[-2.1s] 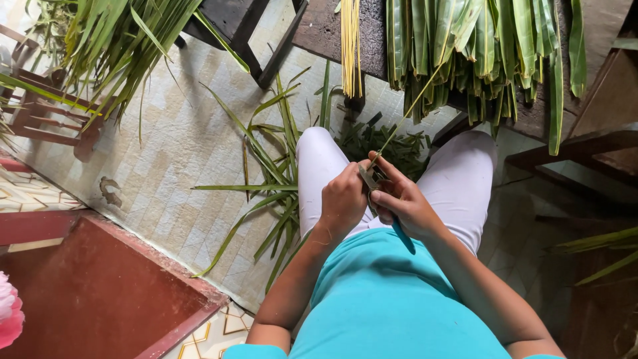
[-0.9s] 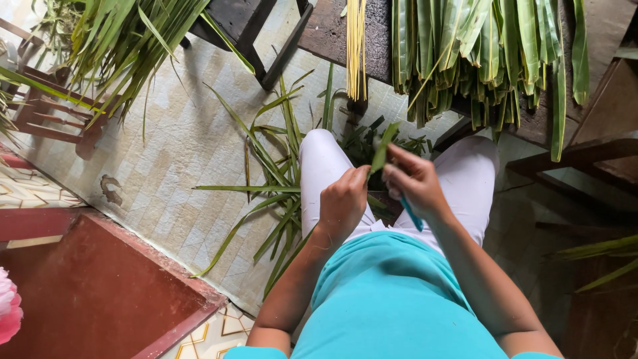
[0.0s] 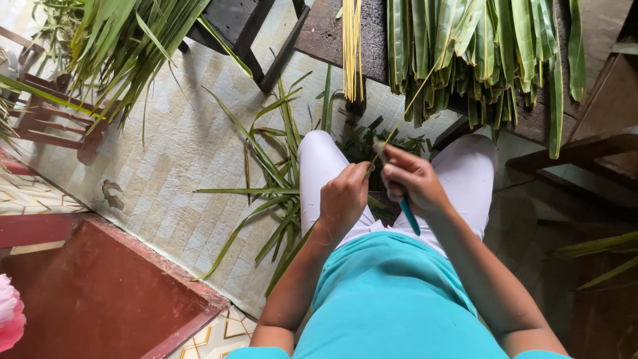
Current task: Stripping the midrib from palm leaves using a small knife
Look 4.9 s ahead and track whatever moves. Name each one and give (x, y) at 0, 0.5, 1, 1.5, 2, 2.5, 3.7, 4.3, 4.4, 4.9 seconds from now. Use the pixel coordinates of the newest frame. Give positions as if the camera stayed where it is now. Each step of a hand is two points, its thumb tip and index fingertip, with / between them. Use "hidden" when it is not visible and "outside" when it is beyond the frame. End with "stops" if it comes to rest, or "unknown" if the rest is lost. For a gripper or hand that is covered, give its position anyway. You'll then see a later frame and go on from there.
small knife with teal handle: (399, 192) (397, 202) (411, 196) (423, 178) (429, 178) (415, 194) (390, 209) (391, 206) (396, 201) (393, 212)
green palm leaf with yellow midrib: (377, 157) (375, 159) (380, 164) (381, 168) (383, 168) (383, 170) (370, 158) (367, 157) (372, 157) (377, 148)
left hand: (363, 175)/(369, 164) (364, 176)/(368, 166) (366, 182)/(373, 179) (365, 191)/(367, 188) (366, 190)/(367, 188) (368, 189)/(375, 189) (365, 174)/(373, 183) (362, 176)/(367, 184) (366, 182)/(369, 189) (368, 178)/(372, 189)
right hand: (388, 168)/(384, 142) (383, 181)/(378, 155) (396, 172)/(389, 143) (416, 145)/(410, 118) (424, 142)/(421, 113) (408, 163)/(402, 137) (376, 192)/(373, 166) (380, 187)/(372, 161) (387, 181)/(381, 155) (380, 194)/(375, 167)

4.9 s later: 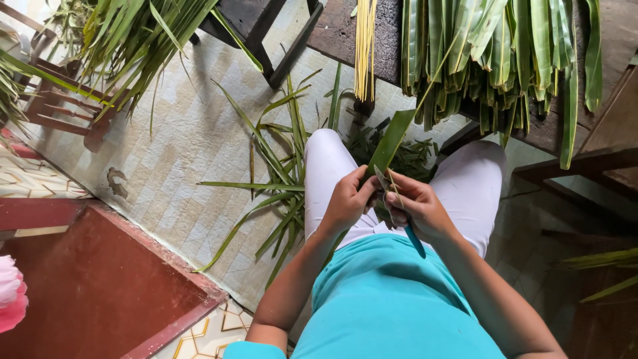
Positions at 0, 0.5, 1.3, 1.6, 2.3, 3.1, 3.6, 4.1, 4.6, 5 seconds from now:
small knife with teal handle: (401, 212) (415, 197) (424, 184) (399, 210) (418, 178) (430, 181) (409, 208) (427, 192) (415, 207) (402, 203)
green palm leaf with yellow midrib: (388, 148) (383, 151) (383, 158) (387, 144) (382, 153) (388, 161) (392, 146) (387, 153) (388, 145) (380, 143)
left hand: (377, 177)/(381, 188) (371, 180)/(376, 190) (368, 190)/(371, 201) (374, 175)/(378, 184) (367, 186)/(371, 195) (371, 194)/(376, 201) (378, 178)/(382, 186) (375, 187)/(380, 187) (375, 169)/(381, 160) (372, 164)/(375, 154)
right hand: (388, 194)/(384, 167) (403, 170)/(401, 142) (417, 151)/(414, 124) (386, 193)/(381, 163) (412, 147)/(409, 121) (425, 149)/(420, 123) (400, 181)/(396, 155) (422, 161)/(417, 135) (408, 173)/(396, 151) (394, 179)/(389, 156)

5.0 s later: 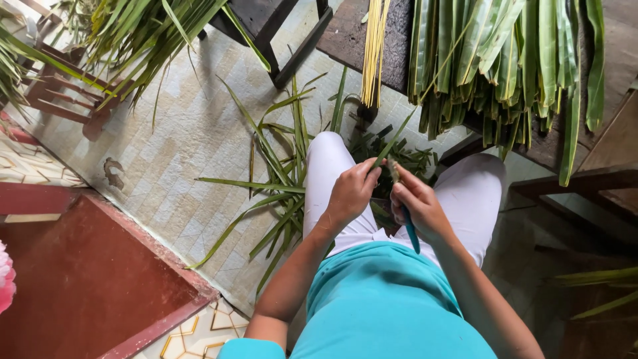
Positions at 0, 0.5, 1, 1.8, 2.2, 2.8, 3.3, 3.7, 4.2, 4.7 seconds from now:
small knife with teal handle: (404, 209) (394, 214) (393, 210) (402, 205) (411, 199) (427, 180) (410, 200) (399, 204) (399, 207) (428, 184)
green palm leaf with yellow midrib: (387, 149) (401, 153) (403, 157) (396, 157) (393, 159) (396, 158) (384, 156) (386, 156) (387, 162) (397, 170)
left hand: (377, 169)/(380, 160) (378, 172)/(382, 150) (377, 173)/(381, 158) (381, 175)/(384, 169) (377, 177)/(384, 168) (375, 185)/(384, 179) (371, 173)/(376, 169) (373, 175)/(377, 171) (371, 181)/(377, 175) (377, 196)/(381, 192)
right hand: (398, 186)/(394, 162) (386, 192)/(387, 161) (387, 187)/(386, 158) (394, 182)/(395, 158) (402, 179)/(401, 151) (420, 153)/(421, 125) (399, 177)/(398, 151) (386, 187)/(384, 161) (390, 188)/(389, 163) (425, 152)/(424, 128)

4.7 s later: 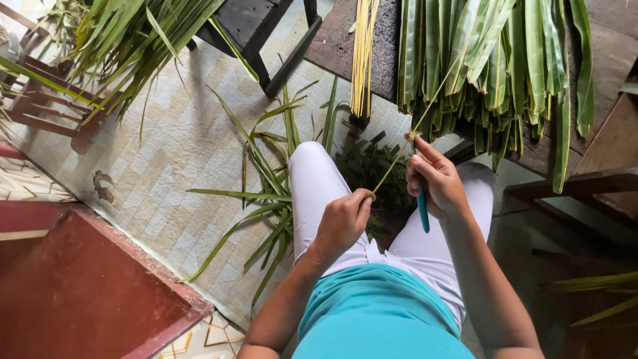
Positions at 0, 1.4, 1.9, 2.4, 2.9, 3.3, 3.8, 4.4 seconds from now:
small knife with teal handle: (419, 187) (418, 193) (389, 224) (416, 202) (414, 199) (390, 231) (418, 196) (421, 189)
left hand: (368, 202)/(372, 197) (365, 203)/(369, 200) (367, 190)/(369, 186) (360, 200)/(361, 192) (364, 200)/(368, 193) (367, 186)/(371, 193) (359, 200)/(363, 210) (359, 201)/(362, 210)
right hand: (414, 156)/(412, 132) (412, 162)/(409, 140) (381, 201)/(379, 179) (410, 170)/(409, 146) (409, 165)/(406, 142) (382, 206)/(379, 180) (412, 159)/(409, 135) (416, 157)/(413, 133)

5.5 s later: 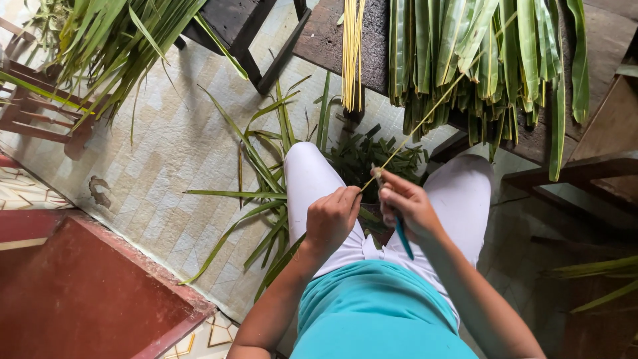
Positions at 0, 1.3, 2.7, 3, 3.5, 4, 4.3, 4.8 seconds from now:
small knife with teal handle: (393, 214) (400, 212) (392, 218) (400, 209) (393, 214) (408, 182) (384, 218) (411, 184)
green palm leaf with yellow midrib: (376, 176) (377, 183) (366, 183) (372, 173) (370, 160) (367, 173) (368, 156) (371, 171)
left hand: (359, 193)/(358, 191) (359, 203)/(358, 202) (361, 202)/(364, 208) (356, 202)/(362, 211) (356, 187)/(361, 198) (349, 208)/(354, 220) (352, 187)/(359, 190) (356, 204)/(361, 208)
right hand: (384, 191)/(380, 168) (393, 184)/(388, 164) (385, 196)/(383, 173) (393, 186)/(389, 164) (381, 188)/(379, 165) (405, 149)/(404, 127) (372, 195)/(369, 171) (408, 152)/(405, 128)

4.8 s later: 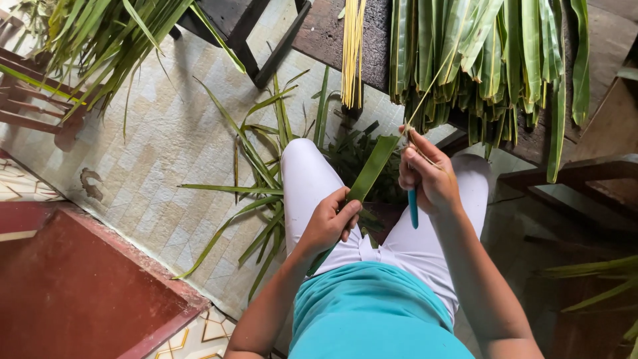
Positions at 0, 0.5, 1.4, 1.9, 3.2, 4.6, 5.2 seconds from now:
small knife with teal handle: (411, 183) (379, 220) (388, 218) (408, 187) (384, 218) (403, 204) (392, 214)
green palm leaf with yellow midrib: (371, 170) (378, 165) (382, 164) (377, 167) (371, 169) (378, 171) (376, 173)
left hand: (355, 203)/(360, 207) (362, 188)/(366, 168) (371, 181)/(372, 171) (358, 194)/(363, 183) (357, 184)/(362, 183) (359, 194)/(362, 187) (363, 191)/(362, 195)
right hand: (409, 151)/(407, 127) (367, 200)/(371, 165) (380, 191)/(379, 165) (398, 156)/(400, 132) (375, 190)/(371, 168) (399, 171)/(394, 148) (386, 189)/(382, 166)

